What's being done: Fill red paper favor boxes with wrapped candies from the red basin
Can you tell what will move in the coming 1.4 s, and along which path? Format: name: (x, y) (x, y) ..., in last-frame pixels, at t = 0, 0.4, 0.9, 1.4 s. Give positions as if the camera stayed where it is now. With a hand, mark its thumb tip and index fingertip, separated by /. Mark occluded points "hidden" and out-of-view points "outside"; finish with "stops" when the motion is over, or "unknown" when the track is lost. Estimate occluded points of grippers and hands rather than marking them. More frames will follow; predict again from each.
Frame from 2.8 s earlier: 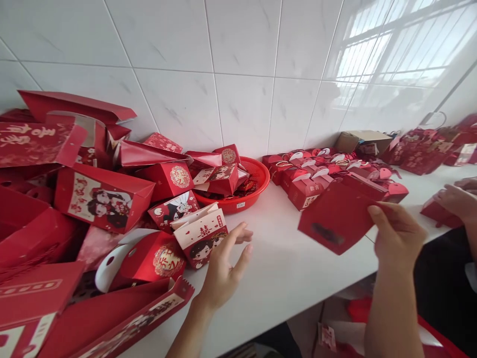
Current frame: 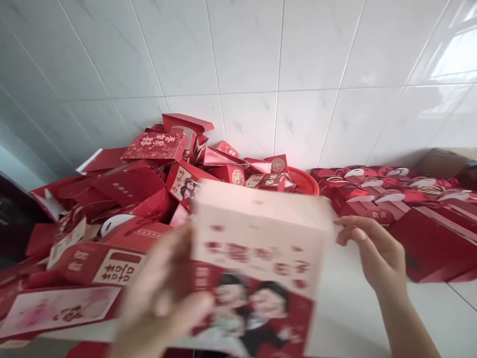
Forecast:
cream and red favor box with wedding couple: hidden (308, 261) (318, 298) (314, 300)
right hand: (355, 228)/(343, 221) (335, 238)/(322, 234) (301, 260)/(290, 250) (303, 259)/(302, 255)

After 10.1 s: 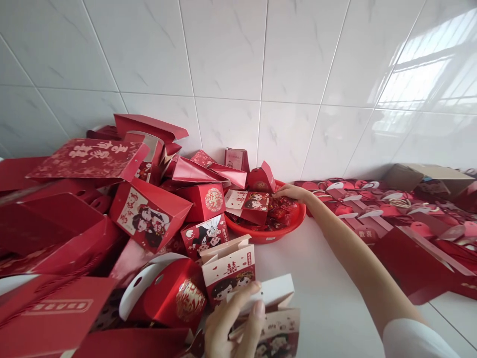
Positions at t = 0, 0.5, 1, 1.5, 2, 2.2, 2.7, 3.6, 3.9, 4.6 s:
cream and red favor box with wedding couple: (270, 320) (271, 318) (270, 316) (271, 314) (274, 312) (274, 324) (272, 326) (275, 346) (275, 340) (288, 318)
small red favor box with gold emblem: (261, 179) (270, 186) stops
handful of red and white wrapped candies: hidden hidden hidden (282, 200) (285, 244) (287, 286) (268, 293) hidden hidden hidden
left hand: (256, 304)/(257, 288) (262, 298)/(264, 280) (262, 303)/(259, 282) (265, 306)/(257, 275) (270, 310)/(263, 272) (272, 311)/(262, 269) (275, 316)/(267, 277) (281, 315)/(272, 274) (277, 312)/(262, 270) (264, 293)/(266, 275)
right hand: (271, 198)/(273, 200) (279, 203)/(279, 207) (276, 216)/(274, 208) (284, 207)/(282, 197) (288, 247)/(278, 228) (286, 297)/(272, 296) (246, 290)/(259, 288) (248, 264)/(265, 287) (285, 307)/(276, 262) (308, 281)/(310, 277)

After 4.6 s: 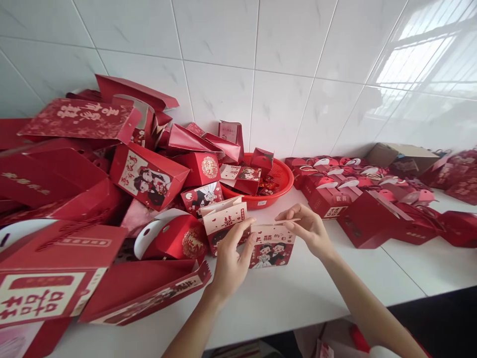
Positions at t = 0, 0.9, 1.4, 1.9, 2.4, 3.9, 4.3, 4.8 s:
cream and red favor box with wedding couple: (271, 246) (383, 192) (430, 220) (402, 210) (378, 189) stops
cream and red favor box with cartoon faces: (224, 223) (224, 223) (224, 223) (224, 223) (224, 223) (251, 245) stops
small cream and dark red favor box: (240, 178) (240, 178) (240, 178) (240, 178) (240, 178) (240, 177) (240, 116) (213, 134)
left hand: (253, 234)/(255, 222) (258, 241)/(263, 235) (263, 245)/(270, 245) (260, 246)/(268, 248) (259, 246)/(267, 249) (237, 232)/(247, 232) stops
right hand: (287, 220)/(290, 222) (444, 191)/(442, 198) (448, 217)/(466, 218) (410, 197)/(430, 212) (237, 207)/(231, 189) (250, 177)/(243, 176) (256, 110)/(253, 113) (213, 117)/(211, 118)

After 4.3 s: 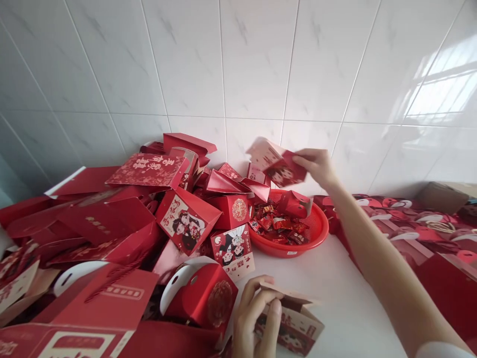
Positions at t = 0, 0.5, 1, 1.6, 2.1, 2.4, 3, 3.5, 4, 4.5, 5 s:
cream and red favor box with cartoon faces: (291, 324) (291, 321) (292, 318) (291, 317) (294, 316) (299, 310) stops
small cream and dark red favor box: (276, 163) (247, 176) (272, 200) stops
red candy packet with black lettering: hidden hidden hidden hidden (284, 217) (291, 210) (272, 262) (279, 275) stops
left hand: (272, 299)/(283, 303) (274, 299)/(285, 298) (276, 297)/(285, 299) (277, 298)/(286, 293) (280, 292)/(290, 289) (281, 282)/(286, 281) (268, 265)/(255, 242) (273, 284)/(264, 256) (272, 283)/(262, 256) stops
right hand: (292, 158)/(287, 159) (249, 161)/(247, 161) (280, 232)/(270, 231) (264, 239)/(249, 227) (282, 218)/(277, 219) (293, 214)/(292, 207) (288, 225)/(279, 221) (269, 240)/(267, 247) (281, 222)/(278, 224) (280, 227)/(292, 222) (281, 220)/(286, 217)

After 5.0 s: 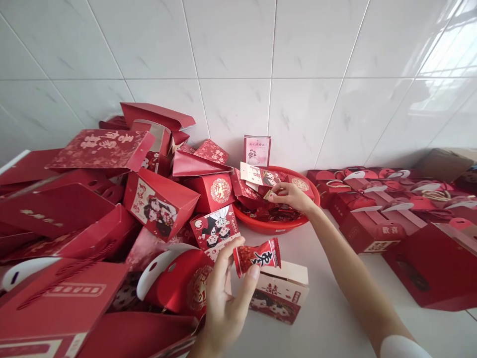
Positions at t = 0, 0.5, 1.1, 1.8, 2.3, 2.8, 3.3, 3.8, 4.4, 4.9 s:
cream and red favor box with cartoon faces: (279, 292) (279, 292) (279, 292) (279, 292) (279, 292) (279, 292) (279, 292) (283, 289) (280, 268) (281, 263)
red candy packet with black lettering: (257, 258) (257, 257) (257, 258) (257, 257) (259, 263) (255, 253) (267, 243) (293, 234) (300, 228) hidden
handful of red and gold wrapped candies: (271, 195) (272, 201) hidden hidden (265, 199) (287, 230) (297, 225) (328, 219) (335, 219) (326, 220)
red wrapped candy packet: hidden hidden hidden hidden hidden (313, 256) (321, 252) (350, 246) (364, 253) (323, 292)
right hand: (266, 199)/(273, 195) (265, 203)/(277, 206) (260, 213)/(246, 211) (253, 218)/(250, 219) (255, 208)/(259, 201) (271, 249)/(267, 235) (282, 238)/(285, 246) (304, 229)/(309, 236) (314, 226)/(312, 230) (307, 223)/(313, 233)

